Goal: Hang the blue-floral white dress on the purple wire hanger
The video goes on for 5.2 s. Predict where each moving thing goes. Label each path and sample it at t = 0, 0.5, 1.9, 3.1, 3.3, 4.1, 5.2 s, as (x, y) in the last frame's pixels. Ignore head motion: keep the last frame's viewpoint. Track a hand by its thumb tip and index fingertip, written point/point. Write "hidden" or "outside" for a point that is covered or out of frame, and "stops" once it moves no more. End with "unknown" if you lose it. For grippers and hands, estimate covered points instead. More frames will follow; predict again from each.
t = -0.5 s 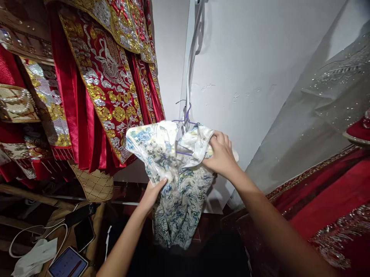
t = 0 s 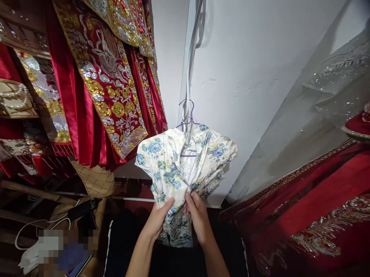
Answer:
blue-floral white dress: (182, 177) (185, 177) (184, 172) (174, 168) (179, 183) (185, 218) (176, 184)
purple wire hanger: (188, 129) (188, 129) (188, 129) (188, 129) (188, 129) (188, 129) (199, 138)
left hand: (173, 196)/(169, 185) (173, 196)/(170, 187) (186, 200)/(187, 199) unknown
right hand: (186, 194)/(185, 203) (187, 198)/(186, 201) (200, 140)/(200, 144) (182, 181)/(181, 185) unknown

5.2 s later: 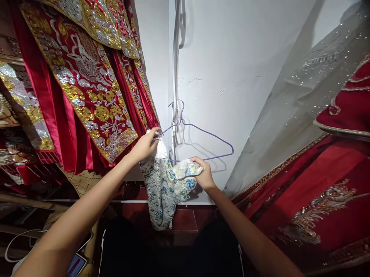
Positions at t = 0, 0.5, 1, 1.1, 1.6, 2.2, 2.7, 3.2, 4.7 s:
blue-floral white dress: (165, 185) (183, 178) (175, 176) (175, 177) (174, 193) (159, 180) (180, 181) (173, 175) (173, 178)
purple wire hanger: (186, 138) (179, 130) (171, 128) (172, 129) (156, 132) (163, 125) (178, 134) (167, 135) (157, 131)
left hand: (159, 142)/(162, 136) (152, 132)/(151, 134) (147, 135)/(144, 142) (149, 133)/(147, 140) (175, 139)/(177, 144) (150, 121)/(152, 122) (163, 130)/(166, 132) (165, 139)/(169, 129) (176, 204)/(175, 210)

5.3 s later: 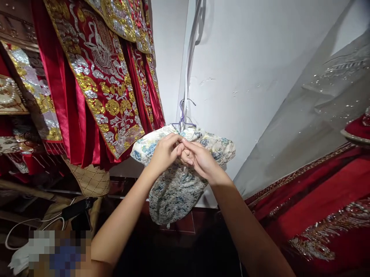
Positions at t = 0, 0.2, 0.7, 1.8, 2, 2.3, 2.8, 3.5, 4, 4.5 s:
blue-floral white dress: (179, 173) (178, 172) hidden (168, 219) (174, 200) (167, 195) (180, 182) (187, 186) (187, 182) (178, 179)
purple wire hanger: (183, 126) (183, 126) (183, 126) (183, 126) (183, 126) (183, 126) (193, 138) (188, 134) (186, 129) (183, 128)
right hand: (183, 140)/(180, 155) (184, 146)/(179, 160) (189, 177)/(186, 194) (167, 195)/(163, 190) (183, 158)/(179, 152) (184, 152)/(180, 149) (198, 161)/(200, 164) (221, 151)/(231, 134) (225, 149)/(222, 151) unknown

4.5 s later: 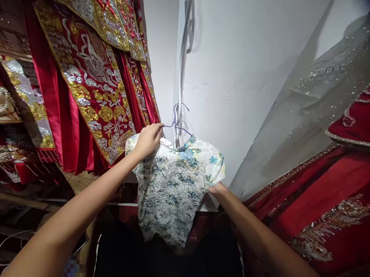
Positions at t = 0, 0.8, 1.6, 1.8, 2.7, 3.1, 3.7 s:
blue-floral white dress: (173, 183) (186, 167) (164, 184) (172, 179) (170, 182) (180, 180) (182, 178)
purple wire hanger: (176, 132) (173, 122) (187, 131) (189, 126) (179, 139) stops

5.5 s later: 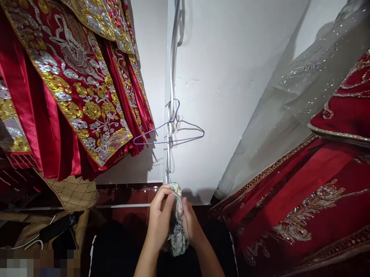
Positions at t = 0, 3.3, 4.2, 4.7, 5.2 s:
blue-floral white dress: (178, 219) (191, 187) (120, 183) (163, 176) (178, 173)
purple wire hanger: (172, 132) (187, 119) (142, 130) (169, 123) (175, 130)
left hand: (170, 192)/(173, 195) (181, 117)/(178, 127) (140, 125)/(132, 127) (166, 106)/(164, 115) (173, 117)/(168, 125)

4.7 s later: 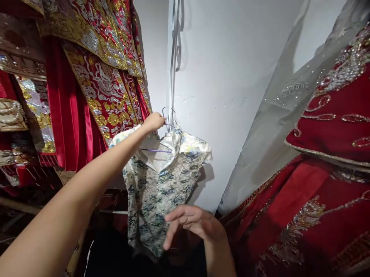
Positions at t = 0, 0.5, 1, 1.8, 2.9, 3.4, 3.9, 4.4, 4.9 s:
blue-floral white dress: (159, 181) (172, 180) (159, 181) (167, 178) (160, 179) (155, 179) (162, 177) (168, 175) (158, 220)
purple wire hanger: (164, 134) (168, 140) (161, 141) (154, 142) stops
left hand: (165, 119)/(163, 126) (171, 128)/(167, 135) (168, 130)/(165, 133) (158, 212)/(159, 202) (167, 217)/(167, 222) (159, 196)/(160, 195) (161, 142)/(163, 143) (150, 180)/(149, 182) (164, 182)/(169, 172)
right hand: (206, 223)/(164, 222) (176, 180)/(174, 189) (162, 176)/(161, 189) (164, 204)/(165, 212) (176, 188)/(176, 192) (169, 151)/(169, 154) (168, 162)/(168, 164) (163, 185)/(164, 188) (171, 167)/(155, 178)

